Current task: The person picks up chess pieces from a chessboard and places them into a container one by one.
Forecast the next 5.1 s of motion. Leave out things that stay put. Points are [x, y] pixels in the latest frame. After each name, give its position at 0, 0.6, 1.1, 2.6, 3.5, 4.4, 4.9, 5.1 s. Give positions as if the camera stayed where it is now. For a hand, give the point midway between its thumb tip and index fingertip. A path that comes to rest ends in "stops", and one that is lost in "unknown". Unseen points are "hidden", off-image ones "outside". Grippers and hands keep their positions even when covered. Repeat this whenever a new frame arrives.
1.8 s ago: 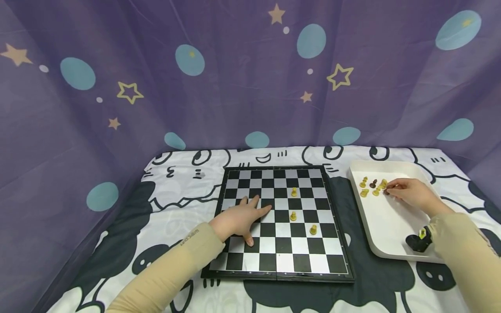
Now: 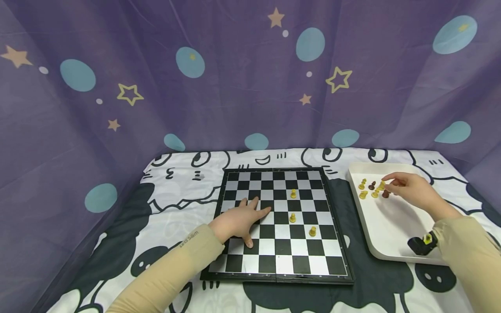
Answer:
yellow chess piece: [312, 231] [312, 231] [312, 231] [312, 231] [312, 230] [312, 230] [314, 217] [315, 214]
right hand: [376, 184] [356, 185] [327, 195] [303, 230] [305, 234] [305, 235] [306, 219] [307, 216]

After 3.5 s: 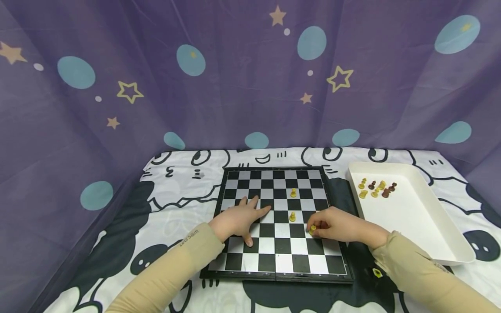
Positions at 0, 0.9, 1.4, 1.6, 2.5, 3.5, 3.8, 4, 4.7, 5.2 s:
yellow chess piece: [312, 230] [312, 230] [314, 216] [315, 213] [335, 202] [381, 179] [389, 181] [394, 183] [395, 191] [395, 193]
right hand: [305, 234] [305, 234] [307, 218] [307, 216] [329, 203] [373, 180] [381, 180] [385, 182] [391, 191] [389, 193]

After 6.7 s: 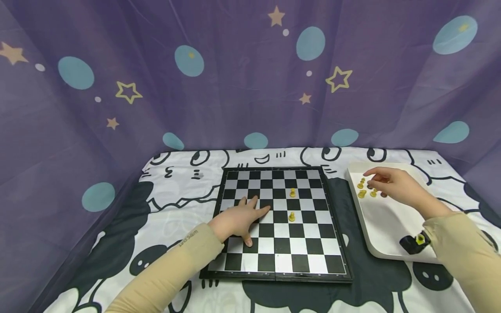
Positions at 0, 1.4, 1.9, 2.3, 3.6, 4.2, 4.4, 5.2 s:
yellow chess piece: [293, 193] [293, 193] [293, 192] [292, 192] [301, 191] [319, 195] [324, 194] [364, 183]
right hand: [359, 180] [290, 188] [286, 190] [284, 191] [292, 192] [310, 195] [317, 195] [356, 184]

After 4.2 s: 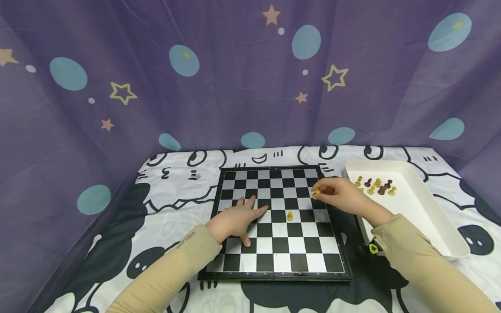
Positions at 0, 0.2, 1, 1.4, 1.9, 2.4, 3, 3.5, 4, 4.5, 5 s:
yellow chess piece: [316, 194] [322, 193] [361, 181] [365, 185] [363, 191] [362, 195] [363, 197] stops
right hand: [308, 195] [314, 194] [354, 183] [356, 186] [356, 193] [355, 197] [354, 199] [355, 199] [355, 193] [344, 189] [324, 193]

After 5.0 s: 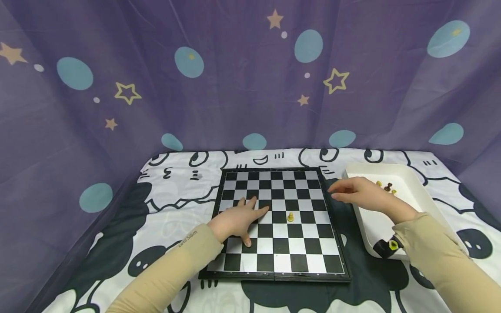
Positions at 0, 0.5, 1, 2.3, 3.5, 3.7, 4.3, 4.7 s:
yellow chess piece: [290, 217] [290, 217] [290, 217] [290, 216] [294, 209] [300, 208] [318, 202] [341, 185]
right hand: [324, 195] [306, 194] [293, 198] [284, 218] [288, 210] [293, 210] [311, 202] [335, 186]

